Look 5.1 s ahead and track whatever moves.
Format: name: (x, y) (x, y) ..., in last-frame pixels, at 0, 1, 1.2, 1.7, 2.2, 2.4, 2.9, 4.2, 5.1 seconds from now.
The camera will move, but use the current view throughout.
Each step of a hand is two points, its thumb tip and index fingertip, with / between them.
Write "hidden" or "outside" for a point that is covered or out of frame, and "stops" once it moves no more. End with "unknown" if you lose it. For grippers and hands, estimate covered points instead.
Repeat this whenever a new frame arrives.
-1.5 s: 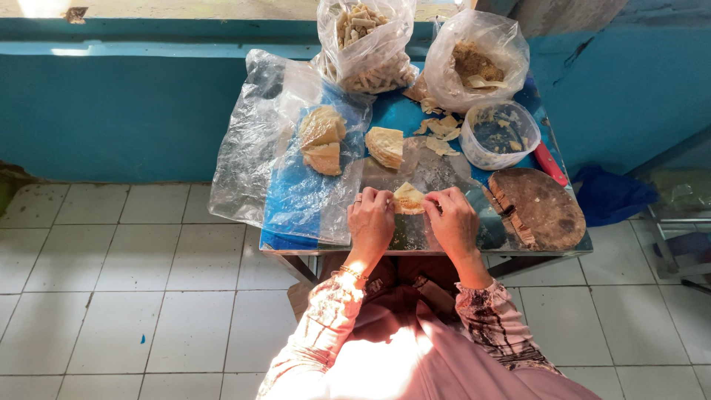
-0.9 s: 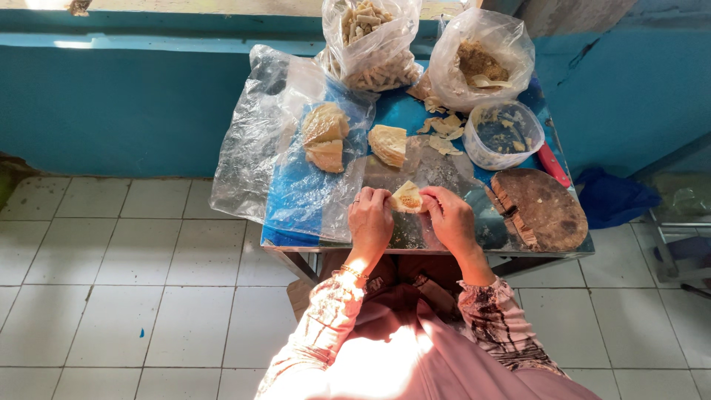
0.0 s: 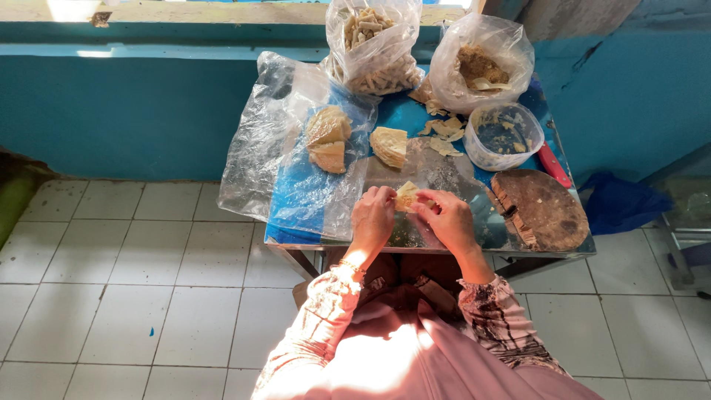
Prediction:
thin pale pastry wrapper: (405, 199) (421, 210) (430, 224) (436, 229) (438, 227) (438, 226) (435, 226) (439, 225) (435, 220)
left hand: (393, 201)/(393, 195) (407, 212)/(398, 210) (419, 222)/(409, 219) (423, 239)/(419, 233) (432, 242)/(434, 235) (431, 242)/(436, 235) (429, 227)/(430, 222) stops
right hand: (417, 205)/(421, 194) (437, 216)/(438, 211) (446, 228)/(446, 223) (446, 245)/(444, 231) (442, 243)/(442, 235) (444, 242)/(442, 233) (437, 234)/(445, 231) (441, 229)/(447, 226) (445, 227)/(444, 220)

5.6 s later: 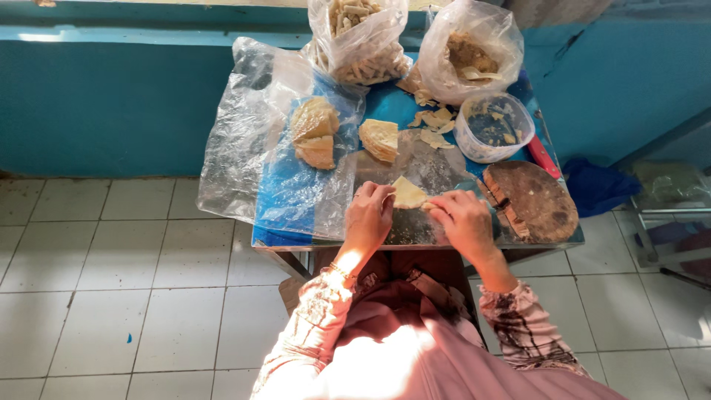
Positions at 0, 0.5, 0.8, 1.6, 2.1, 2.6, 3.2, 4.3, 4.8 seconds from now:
thin pale pastry wrapper: hidden hidden hidden (417, 174) (424, 205) (422, 205) (400, 210) (405, 221) (411, 223)
left hand: (394, 201)/(395, 193) (390, 205)/(390, 199) (382, 198)/(383, 188) (391, 186)/(384, 182) (373, 174)/(369, 167) (383, 183)/(384, 170) (365, 193)/(366, 184) (396, 227)/(392, 224) (393, 225)/(391, 226)
right hand: (428, 214)/(431, 200) (397, 20)/(395, 4) (398, 179)/(399, 172) (430, 170)/(426, 168) (440, 208)/(435, 201) (422, 220)/(426, 213) (404, 223)/(403, 215) (404, 209)/(405, 202) (498, 114)/(491, 104)

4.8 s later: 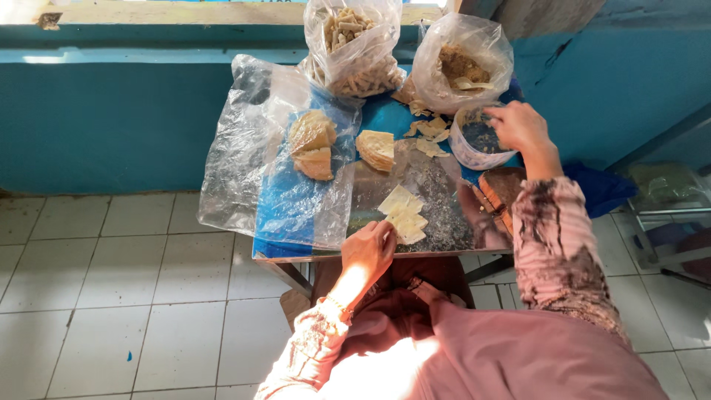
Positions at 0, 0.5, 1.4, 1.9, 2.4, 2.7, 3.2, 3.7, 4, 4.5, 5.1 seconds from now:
left hand: (393, 233)/(390, 234) (392, 236)/(389, 236) (470, 145)/(455, 129) (436, 165)/(443, 145) (471, 139)/(461, 108) (433, 146)/(436, 128) (393, 238)/(396, 226) stops
right hand: (492, 121)/(485, 112) (472, 128)/(460, 121) (467, 121)/(458, 118) (478, 123)/(470, 117) (472, 128)/(465, 122) (485, 133)/(473, 125) (425, 232)/(408, 218) (421, 238)/(401, 224) (427, 200)/(398, 192) (431, 202)/(404, 191) (453, 134)/(442, 133)

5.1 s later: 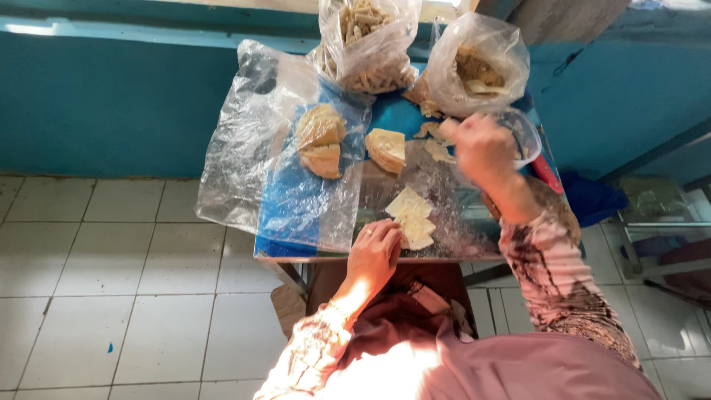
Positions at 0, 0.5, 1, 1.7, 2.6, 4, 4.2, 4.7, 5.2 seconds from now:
small white plastic spoon: (483, 88) (477, 81) (493, 84) hidden (458, 160) (477, 123) (487, 65) (475, 83) (475, 83)
left hand: (398, 241)/(400, 233) (396, 251)/(400, 237) (394, 245)/(398, 231) (392, 244)/(396, 230) (387, 235)/(391, 225) (398, 251)/(403, 230) (391, 248)/(394, 229) (392, 241)/(386, 238) (396, 239)/(395, 236)
right hand: (462, 137)/(451, 136) (492, 81)/(492, 80) (519, 77)/(519, 78) (483, 85)/(479, 83) (481, 161)/(476, 159) (498, 133)/(493, 129) (507, 65)/(510, 63) (433, 243)/(438, 235) (423, 238)/(430, 232)

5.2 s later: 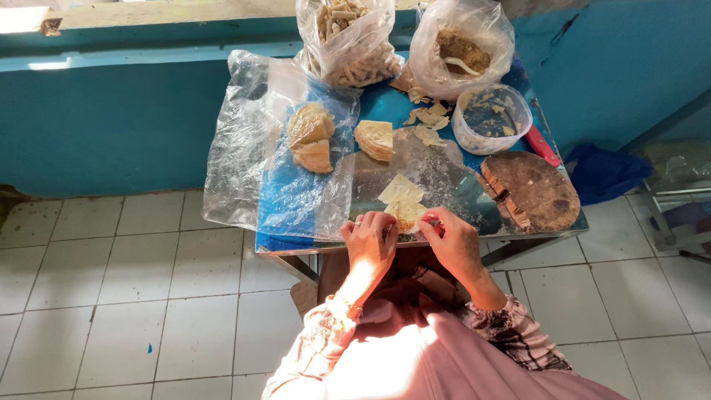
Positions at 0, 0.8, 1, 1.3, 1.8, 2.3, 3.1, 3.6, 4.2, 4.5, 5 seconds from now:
thin pale pastry wrapper: (407, 222) (407, 227) (405, 224) (406, 214) (401, 214) (403, 210) (405, 203) (405, 200) (402, 190) (413, 113) hidden
left hand: (394, 227)/(392, 224) (399, 234)/(399, 224) (397, 227)/(400, 222) (396, 218)/(399, 212) (395, 212)/(394, 205) (396, 210)/(395, 206) (393, 208)/(397, 200) (396, 208)/(398, 200) (400, 195)/(395, 191) (403, 212)/(401, 208) (405, 218)/(401, 214)
right hand: (421, 224)/(428, 217) (413, 232)/(418, 219) (410, 236)/(411, 220) (406, 220)/(412, 213) (410, 220)/(410, 213) (409, 219)/(409, 211) (409, 209)/(409, 204) (412, 203)/(412, 197) (410, 201)/(410, 189) (419, 113)/(424, 105) (440, 18)/(449, 15)

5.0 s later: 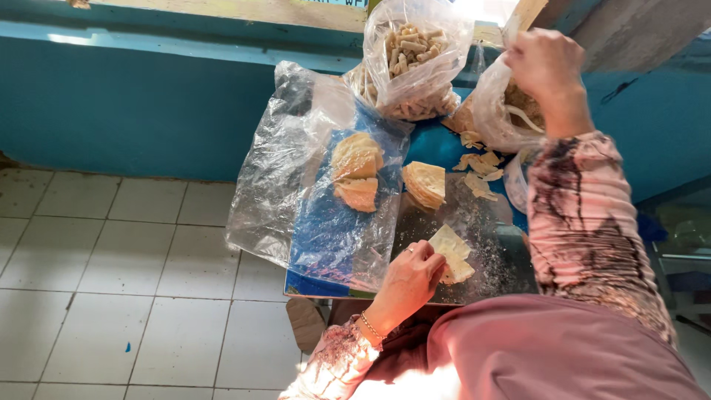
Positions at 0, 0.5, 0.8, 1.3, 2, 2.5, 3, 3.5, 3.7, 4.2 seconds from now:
thin pale pastry wrapper: (455, 269) (455, 269) (453, 268) (450, 268) (448, 267) (447, 266) (447, 266) (440, 263) (441, 262) (445, 266)
small white plastic spoon: (519, 114) (513, 114) (515, 123) (519, 144) (455, 262) (520, 161) (529, 139) (537, 120) stops
left hand: (443, 270)/(439, 265) (437, 287)/(441, 270) (434, 288)/(440, 271) (422, 276)/(426, 262) (427, 278)/(437, 262) (420, 269)/(419, 264) (425, 269)/(420, 266) (422, 268)/(420, 252) (423, 266)/(417, 260) (435, 273)/(436, 268)
right hand: (503, 61)/(511, 60) (522, 123)/(530, 123) (527, 113)/(523, 117) (537, 148)/(531, 153) (478, 269)/(470, 256) (541, 178)/(539, 171) (516, 141)/(526, 130) (455, 266)/(463, 259) (453, 264)/(463, 257) (449, 274)/(451, 264)

